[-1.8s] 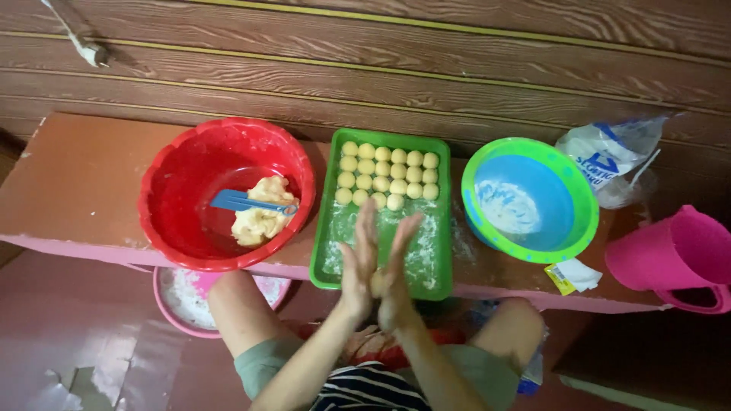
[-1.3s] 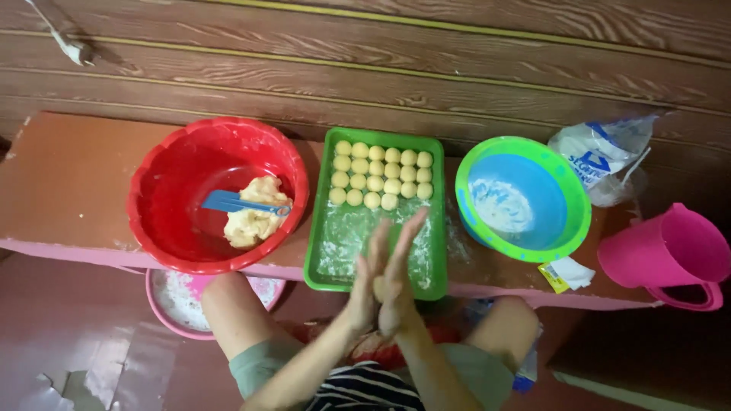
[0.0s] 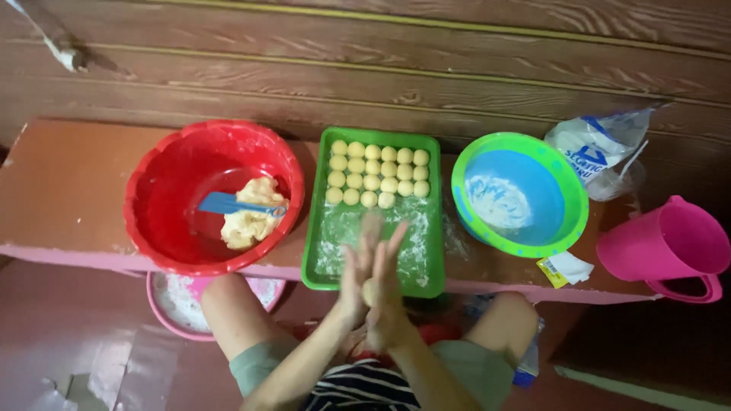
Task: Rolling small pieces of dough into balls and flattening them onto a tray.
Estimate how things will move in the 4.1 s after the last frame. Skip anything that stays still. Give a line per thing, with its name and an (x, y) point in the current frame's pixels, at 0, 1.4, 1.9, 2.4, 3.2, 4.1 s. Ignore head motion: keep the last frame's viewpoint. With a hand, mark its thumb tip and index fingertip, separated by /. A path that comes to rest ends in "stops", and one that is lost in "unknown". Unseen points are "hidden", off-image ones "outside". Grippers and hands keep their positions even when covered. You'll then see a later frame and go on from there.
left hand: (330, 251)/(359, 210) (324, 252)/(356, 208) (348, 268)/(387, 224) (307, 252)/(359, 204) (301, 240)/(350, 196) (324, 250)/(375, 227)
right hand: (366, 284)/(390, 245) (364, 318)/(373, 251) (367, 304)/(382, 239) (364, 305)/(398, 224) (359, 302)/(377, 226) (333, 299)/(339, 243)

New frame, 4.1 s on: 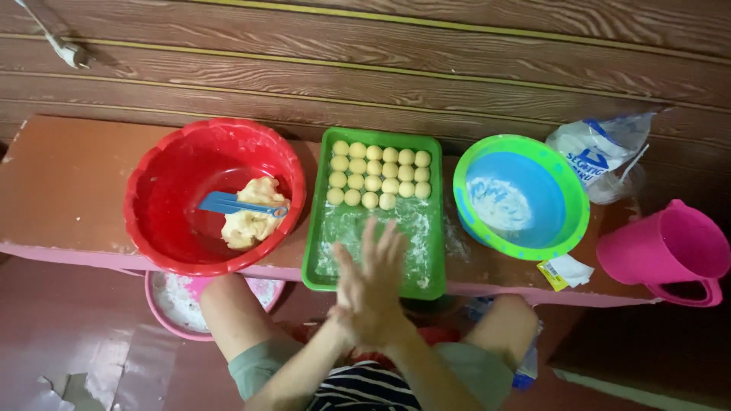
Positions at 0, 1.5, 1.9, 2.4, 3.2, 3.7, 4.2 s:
left hand: (325, 249)/(376, 226) (322, 248)/(369, 219) (326, 257)/(374, 225) (320, 252)/(375, 216) (409, 301)/(413, 228) (406, 314)/(422, 234) (428, 350)/(445, 261)
right hand: (335, 298)/(340, 243) (345, 310)/(352, 250) (355, 291)/(363, 241) (370, 291)/(384, 227) (396, 303)/(391, 253) (438, 269)/(409, 228) (449, 264)/(412, 235)

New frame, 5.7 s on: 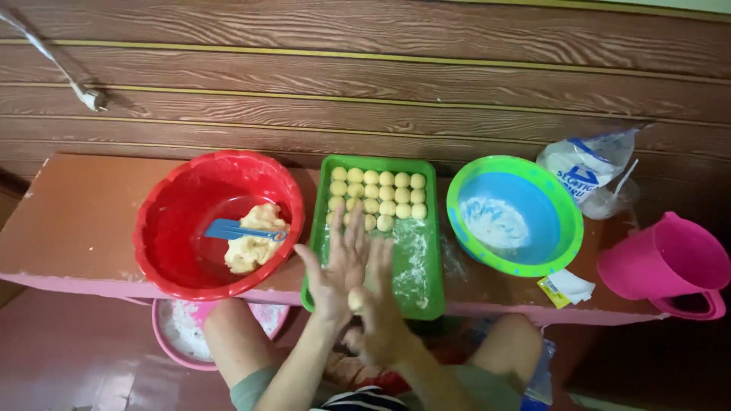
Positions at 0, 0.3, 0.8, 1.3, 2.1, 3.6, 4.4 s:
small yellow dough ball: (355, 299) (368, 282) hidden hidden hidden (364, 293) (347, 298)
left hand: (301, 248)/(353, 206) (309, 248)/(368, 212) (290, 252)/(336, 207) (301, 255)/(352, 221) (310, 261)/(364, 229) (298, 263)/(365, 226) (276, 259)/(340, 217)
right hand: (356, 324)/(362, 255) (367, 272)/(377, 216) (336, 335)/(343, 251) (328, 292)/(335, 235) (360, 289)/(372, 216) (355, 300)/(371, 236) (329, 328)/(332, 251)

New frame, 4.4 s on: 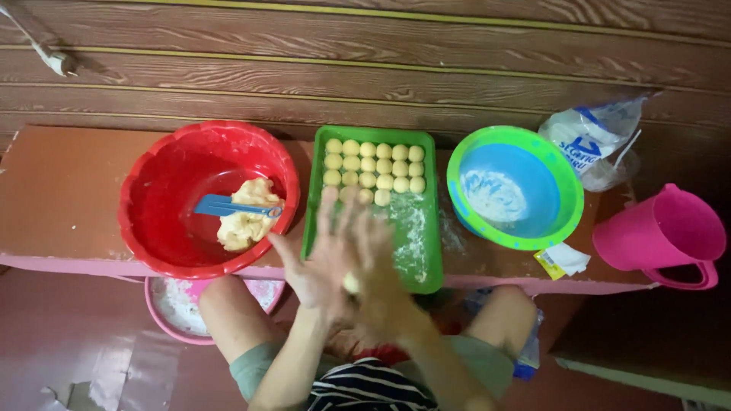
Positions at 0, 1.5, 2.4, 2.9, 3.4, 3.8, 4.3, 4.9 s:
small yellow dough ball: (352, 282) (345, 278) (346, 280) (347, 281) (334, 285) hidden hidden hidden
left hand: (276, 242)/(341, 197) (255, 242)/(316, 188) (299, 258)/(367, 226) (272, 247)/(338, 212) (271, 249)/(314, 201) (271, 251)/(324, 200) (324, 251)/(362, 221) (274, 242)/(333, 195)
right hand: (334, 313)/(336, 234) (337, 300)/(334, 238) (318, 298)/(325, 246) (343, 286)/(339, 230) (323, 316)/(312, 273) (299, 293)/(313, 242) (337, 292)/(353, 218) (322, 305)/(321, 249)

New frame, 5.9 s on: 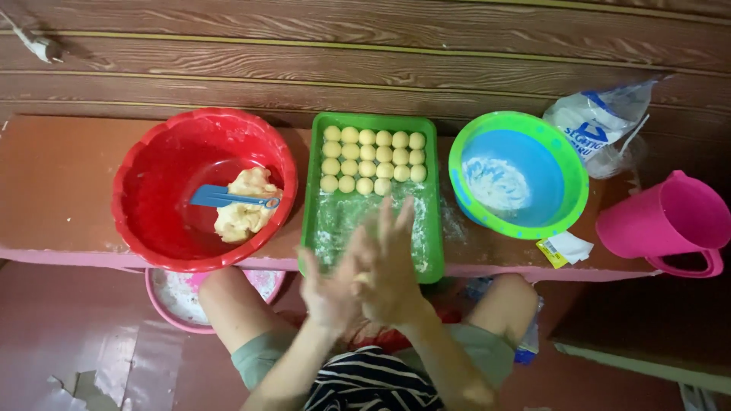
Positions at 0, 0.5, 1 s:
small yellow dough ball: (363, 280) (346, 281) (349, 302)
left hand: (302, 254)/(364, 230) (266, 238)/(321, 185) (296, 244)/(345, 193)
right hand: (351, 284)/(353, 230) (335, 310)/(335, 255) (324, 333)/(309, 290)

